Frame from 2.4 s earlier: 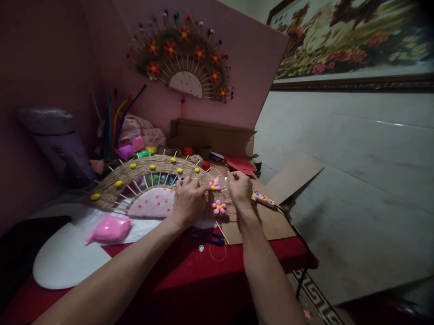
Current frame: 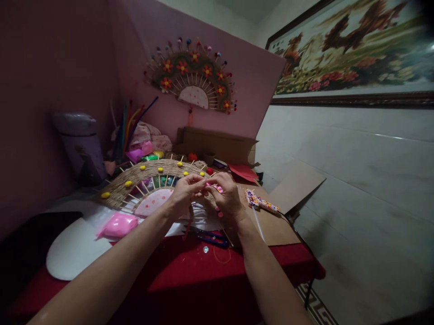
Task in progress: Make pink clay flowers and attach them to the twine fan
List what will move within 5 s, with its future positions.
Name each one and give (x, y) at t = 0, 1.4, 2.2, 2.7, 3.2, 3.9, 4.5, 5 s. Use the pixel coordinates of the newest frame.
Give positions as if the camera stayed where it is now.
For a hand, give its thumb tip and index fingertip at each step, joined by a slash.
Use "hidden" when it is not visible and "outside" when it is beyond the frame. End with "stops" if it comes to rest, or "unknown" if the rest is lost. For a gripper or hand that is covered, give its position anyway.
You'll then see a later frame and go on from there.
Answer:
pink clay lump: (206, 186) (200, 192) (198, 188) (203, 187) (202, 184) (205, 186) (205, 185) (202, 189)

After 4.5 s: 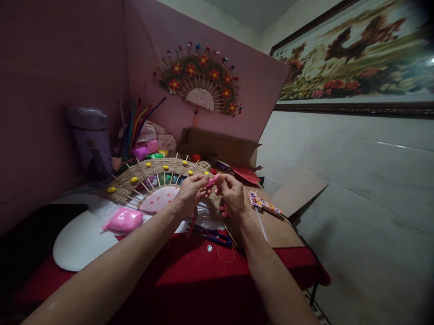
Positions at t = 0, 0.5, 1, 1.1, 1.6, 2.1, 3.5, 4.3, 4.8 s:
pink clay lump: (211, 183) (208, 187) hidden hidden hidden hidden (199, 187) stops
small pink clay petal: hidden hidden (222, 177) (219, 177) (213, 179) (215, 179) (221, 178) (223, 177) (215, 178)
left hand: (214, 177)/(211, 180) (213, 182)/(210, 178) (212, 178)/(209, 179) (215, 181)/(213, 180) (216, 177)/(210, 186) (219, 181)/(214, 184) (207, 182)/(209, 178) (202, 179)/(204, 177) (216, 180)/(213, 181)
right hand: (218, 176)/(214, 180) (212, 181)/(210, 182) (224, 172)/(218, 176) (222, 175)/(218, 174) (215, 178)/(213, 176) (216, 177)/(217, 180) (225, 174)/(224, 174) (226, 174)/(223, 178) (215, 179)/(216, 181)

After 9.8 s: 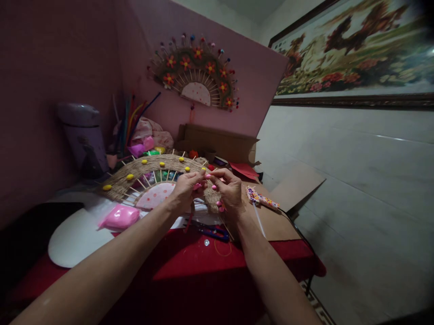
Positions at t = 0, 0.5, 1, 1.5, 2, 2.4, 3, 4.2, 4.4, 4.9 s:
small pink clay petal: (206, 175) (208, 176) (209, 176) (213, 182) (217, 187) stops
left hand: (210, 172)/(207, 181) (209, 172)/(209, 181) (212, 175)/(207, 181) (215, 182)/(211, 184) (218, 191)/(216, 195) (219, 190)/(216, 193) (217, 190)/(215, 192) (218, 188)/(212, 191) (214, 193)/(220, 191) (214, 193)/(220, 192)
right hand: (209, 176)/(209, 176) (210, 176)/(210, 175) (210, 174)/(210, 174) (233, 166)/(230, 172) (233, 170)/(229, 179) (233, 172)/(228, 178) stops

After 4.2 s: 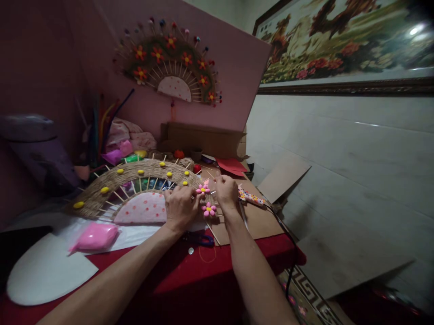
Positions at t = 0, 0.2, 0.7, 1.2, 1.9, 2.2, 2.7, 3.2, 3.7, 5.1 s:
pink clay lump: hidden hidden hidden hidden hidden hidden (179, 184) (191, 186) (189, 187) (191, 192)
left hand: (201, 194)/(196, 197) (197, 199)/(204, 197) (197, 200)/(204, 197) (193, 196)/(197, 193) (195, 198)/(202, 192) (187, 182)/(179, 189) (182, 184)/(180, 173) (190, 183)/(190, 185) (190, 184)/(187, 186) (191, 188)/(185, 186)
right hand: (220, 175)/(214, 180) (220, 177)/(214, 181) (219, 175)/(214, 181) (220, 176)/(215, 181) (218, 175)/(214, 182) (217, 170)/(214, 179) (188, 186)/(185, 184) (190, 185)/(188, 184) (190, 187)/(188, 188) (189, 191)/(192, 195)

